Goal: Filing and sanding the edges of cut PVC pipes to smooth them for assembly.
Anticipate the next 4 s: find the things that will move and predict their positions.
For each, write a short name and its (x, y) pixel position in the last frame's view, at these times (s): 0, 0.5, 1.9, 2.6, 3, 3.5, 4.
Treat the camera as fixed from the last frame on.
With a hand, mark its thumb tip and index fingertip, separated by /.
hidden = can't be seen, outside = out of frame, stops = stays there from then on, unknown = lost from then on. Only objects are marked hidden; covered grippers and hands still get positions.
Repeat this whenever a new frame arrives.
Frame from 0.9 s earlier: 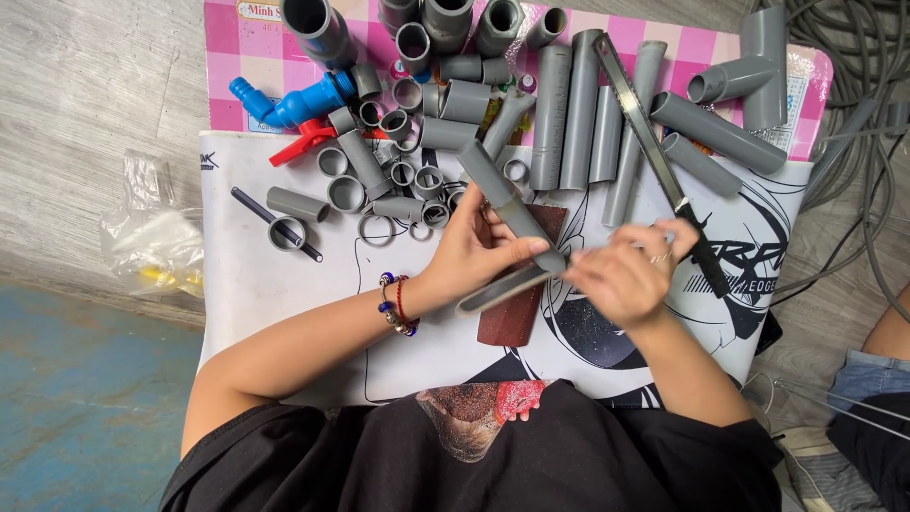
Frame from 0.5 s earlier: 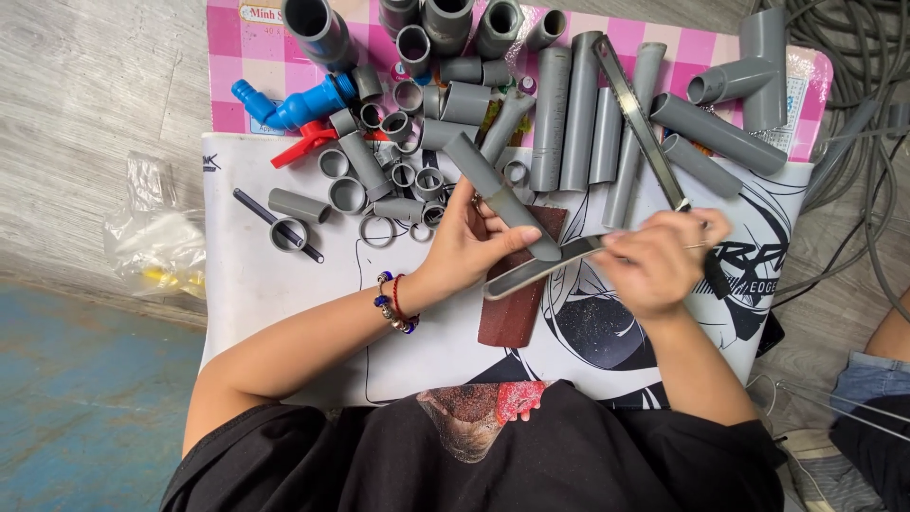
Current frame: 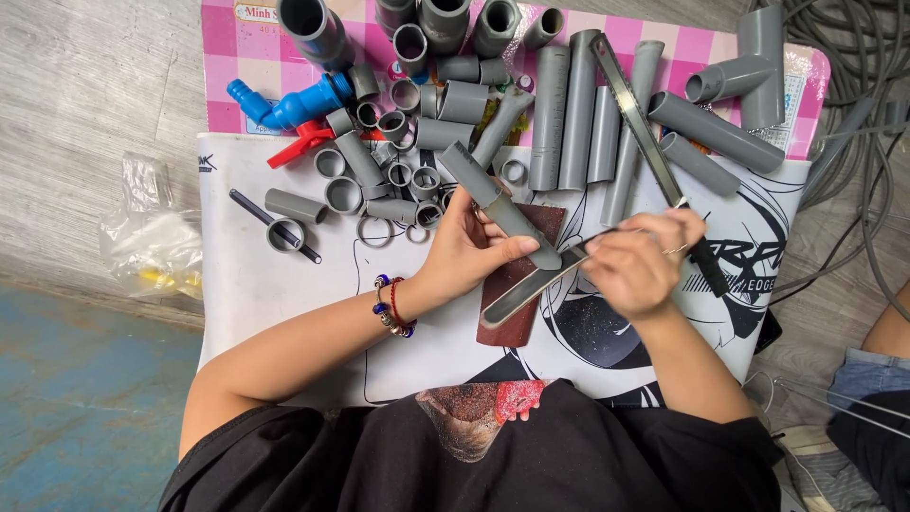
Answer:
flat black sanding file: (566, 263) (565, 263) (601, 239) (572, 260) (658, 217) (563, 276) (639, 255)
right hand: (567, 261)/(587, 251) (565, 258)/(589, 250) (629, 217)/(640, 239) (584, 247)/(598, 246) (674, 200)/(700, 214) (573, 270)/(585, 267) (646, 250)/(654, 250)

